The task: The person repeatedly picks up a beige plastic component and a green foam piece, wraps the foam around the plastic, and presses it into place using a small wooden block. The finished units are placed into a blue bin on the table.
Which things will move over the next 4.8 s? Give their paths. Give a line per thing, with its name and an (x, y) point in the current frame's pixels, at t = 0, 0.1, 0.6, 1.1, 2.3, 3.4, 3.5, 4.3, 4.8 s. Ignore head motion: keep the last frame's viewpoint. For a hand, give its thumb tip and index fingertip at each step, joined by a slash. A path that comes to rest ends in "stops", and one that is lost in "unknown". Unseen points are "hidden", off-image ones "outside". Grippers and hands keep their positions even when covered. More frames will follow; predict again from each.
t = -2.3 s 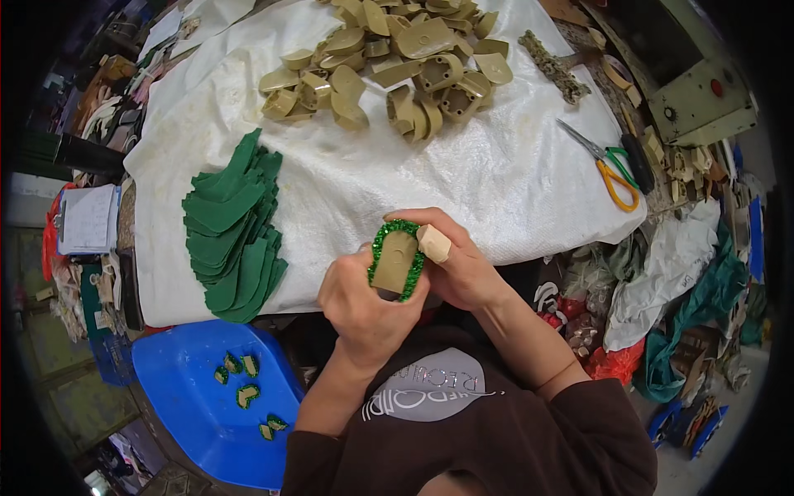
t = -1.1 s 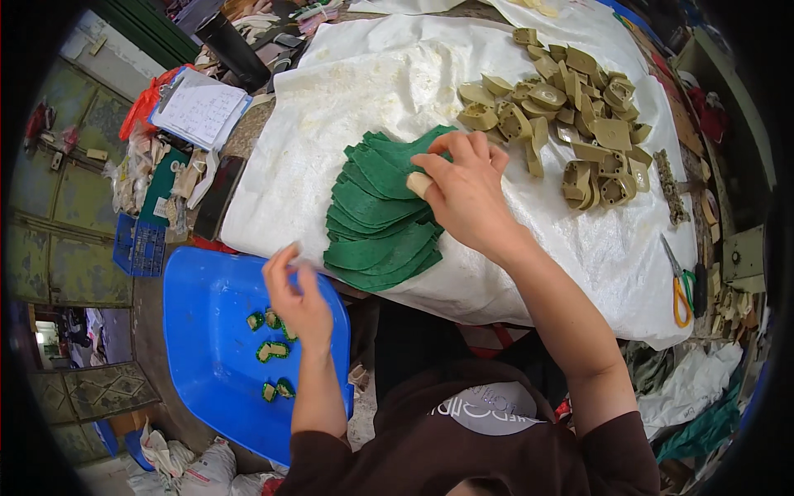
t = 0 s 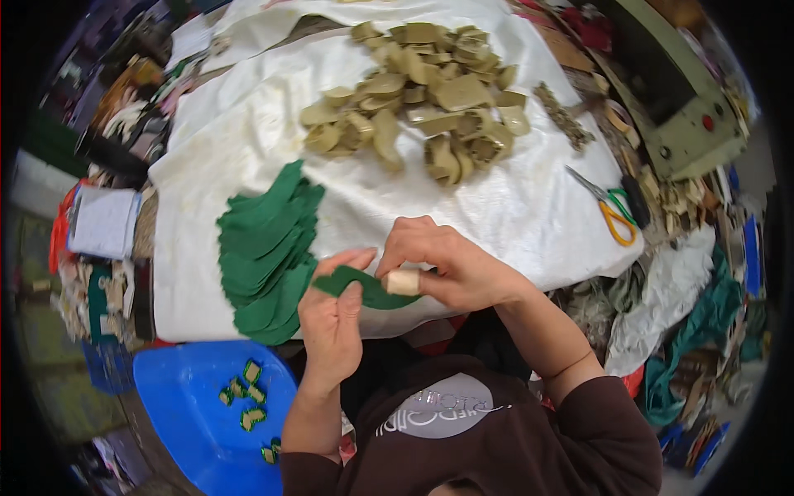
curved green strip: (366, 289) (366, 270) (409, 262) (427, 224) (400, 227) (402, 294) (408, 284) (426, 262) (422, 308)
beige plastic heel: hidden hidden (480, 153) (500, 191) (546, 242) (445, 298) (441, 293) (430, 275) (443, 309)
beige plastic heel: hidden hidden hidden (480, 196) (452, 204) stops
left hand: (354, 281)/(362, 251) (338, 269)/(364, 248) (381, 255)/(411, 240) (399, 235)/(414, 198) (361, 231)/(392, 208) (392, 309)/(416, 269) (397, 312)/(413, 269) (429, 305)/(424, 274) (445, 303)/(425, 299)
right hand: (409, 273)/(390, 262) (464, 227)/(445, 201) (503, 175)/(492, 165) (487, 212)/(502, 176) (567, 248)/(557, 225) (453, 285)/(461, 276) (453, 279)/(454, 270) (455, 290)/(440, 270) (462, 310)/(439, 298)

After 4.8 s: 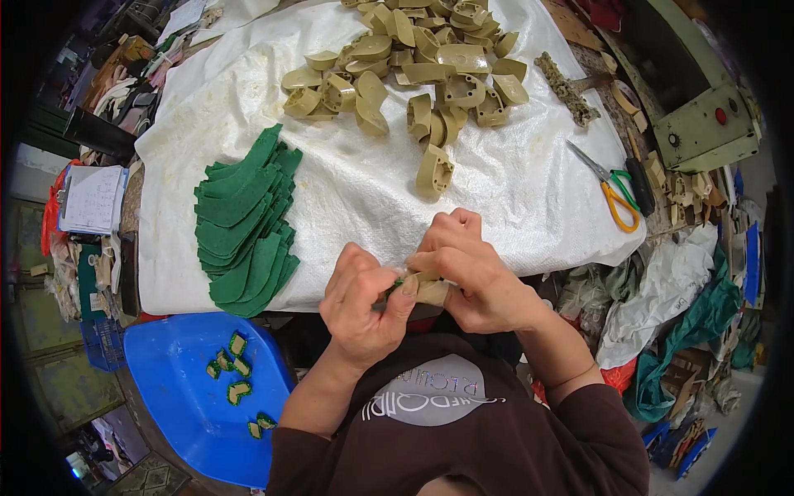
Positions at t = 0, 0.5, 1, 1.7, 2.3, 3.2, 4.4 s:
curved green strip: (395, 284) (387, 229) (443, 263) (439, 277) (422, 268) (416, 252) (396, 262)
beige plastic heel: (418, 286) (373, 262) (426, 281) (433, 296) (425, 267) (435, 257) (409, 280)
left hand: (420, 280)/(397, 274) (368, 285)/(370, 286) (416, 297)/(418, 299) (421, 306)/(411, 310) (425, 280)/(410, 272) (412, 315)/(408, 254) (385, 274)/(375, 218)
right hand: (441, 288)/(413, 274) (438, 297)/(448, 255) (477, 271)/(454, 262) (446, 302)/(422, 253) (435, 267)/(429, 252) (444, 286)/(445, 218) (421, 285)/(395, 248)

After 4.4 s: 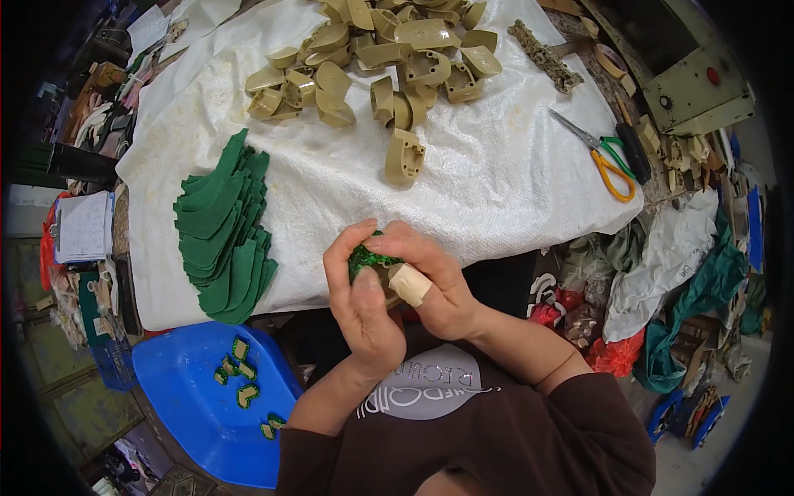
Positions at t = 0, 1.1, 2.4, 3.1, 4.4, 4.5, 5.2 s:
curved green strip: (367, 258) (401, 292) (401, 257) (412, 241) (283, 413) stops
beige plastic heel: (382, 275) (403, 271) (383, 261) (394, 255) (281, 416) stops
beige plastic heel: (404, 156) (404, 156) (404, 156) (404, 156) hidden hidden (452, 169)
curved green strip: hidden hidden hidden hidden (255, 194) (267, 224) (329, 220)
left hand: (356, 271)/(343, 214) (394, 292)/(390, 234) (394, 263)/(373, 215) (373, 277)/(331, 235) (247, 276)/(229, 242) (258, 275)/(240, 238) (305, 228)/(322, 195)
right hand: (396, 279)/(364, 244) (413, 243)/(402, 243) (409, 229)/(379, 215) (373, 272)/(354, 227) (300, 191)/(277, 187) (321, 209)/(288, 207) (469, 184)/(458, 157)

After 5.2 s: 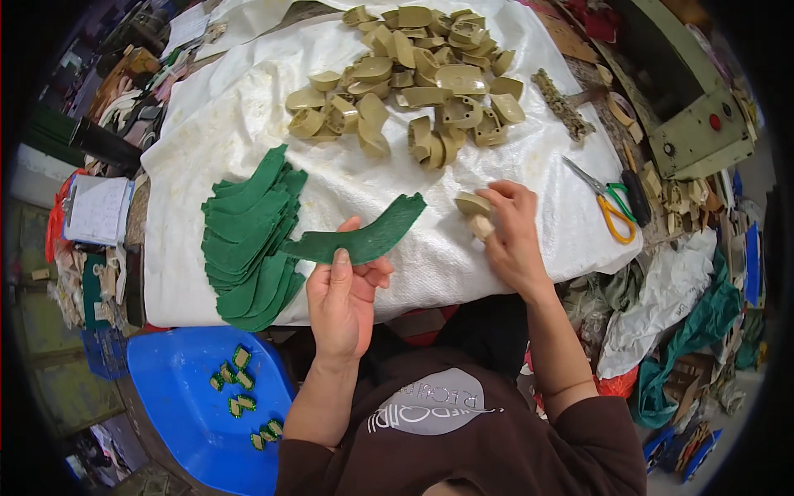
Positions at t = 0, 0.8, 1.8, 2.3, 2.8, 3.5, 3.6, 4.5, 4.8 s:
beige plastic heel: (473, 206) (475, 207) (475, 207) (475, 207) (495, 187) (495, 227) (435, 283) (399, 277) (396, 277)
curved green strip: (360, 243) (363, 246) (424, 193) (358, 255) (367, 254) (363, 257) (367, 260) (360, 273) (393, 267)
curved green strip: hidden (360, 244) (244, 241) stops
left hand: (337, 247)/(354, 219) (348, 252)/(367, 231) (229, 257)/(180, 244) (339, 260)/(364, 237) (336, 258)/(361, 230) (334, 264)/(359, 235) (341, 267)/(362, 238) (340, 282)/(344, 252) (367, 287)/(374, 268)
right hand: (486, 221)/(479, 196) (478, 245)/(456, 215) (443, 232)/(440, 213) (482, 216)/(477, 176) (509, 217)/(498, 186) (495, 241)/(503, 196) (446, 276)/(439, 248) (414, 285)/(402, 273) (421, 299)/(410, 289)

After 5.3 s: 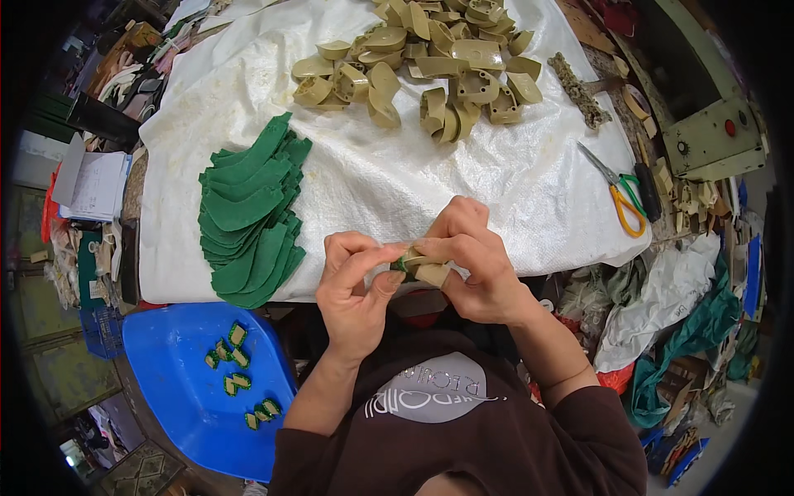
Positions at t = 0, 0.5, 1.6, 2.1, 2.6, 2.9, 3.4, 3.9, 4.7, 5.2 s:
beige plastic heel: (416, 262) (393, 262) (414, 258) (418, 277) (426, 252) (434, 261) (440, 256) (436, 287) (415, 266) (429, 277)
curved green strip: (402, 263) (383, 260) (407, 244) (413, 253) (407, 261) (421, 265) (419, 257) (421, 261) (402, 253) (418, 248)
left hand: (403, 269)/(395, 246) (407, 278)/(389, 283) (403, 277)/(406, 276) (412, 284)/(407, 283) (427, 262)/(410, 254) (443, 266)/(422, 254) (403, 281)/(404, 216) (390, 289)/(422, 216) (405, 264)/(389, 216) (449, 297)/(394, 213)
right hand: (436, 268)/(417, 256) (419, 290)/(406, 268) (441, 261)/(417, 249) (425, 271)/(407, 225) (433, 253)/(428, 239) (432, 265)/(437, 250) (444, 281)/(453, 203) (439, 247)/(415, 241) (429, 274)/(406, 229) (422, 274)/(418, 238)

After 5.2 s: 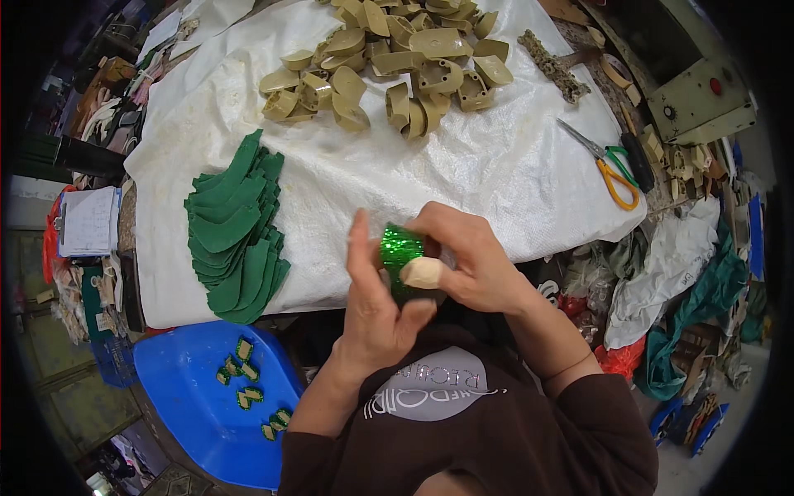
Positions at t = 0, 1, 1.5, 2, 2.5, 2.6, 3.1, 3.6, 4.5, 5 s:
beige plastic heel: (413, 275) (413, 273) (407, 266) (363, 277) (242, 350) (230, 357) hidden hidden hidden hidden
curved green strip: (399, 248) (406, 247) (400, 237) (382, 252) (242, 339) (226, 353) hidden hidden hidden hidden
curved green strip: (223, 231) (223, 231) (223, 231) (223, 231) (223, 231) (223, 231) (319, 255) (340, 209) (403, 108) (375, 121)
beige plastic heel: hidden hidden hidden hidden hidden hidden hidden (419, 114) (466, 158) (429, 220)
beige plastic heel: hidden hidden hidden hidden hidden hidden hidden hidden (450, 153) (392, 182)
left hand: (433, 295)/(370, 215) (426, 276)/(395, 256) (421, 259)/(386, 255) (387, 272)/(338, 268) (241, 354)/(223, 356) (225, 343)/(208, 341) (278, 255)/(309, 225) (320, 223)/(333, 184) (402, 122)/(403, 105) (362, 127)/(383, 143)
right hand: (406, 274)/(400, 238) (431, 238)/(405, 240) (421, 238)/(396, 221) (384, 289)/(357, 233) (290, 225)/(260, 215) (284, 207)/(258, 204) (389, 251)/(365, 244) (434, 128)/(418, 95) (447, 176)/(460, 135) (430, 236)/(428, 193)

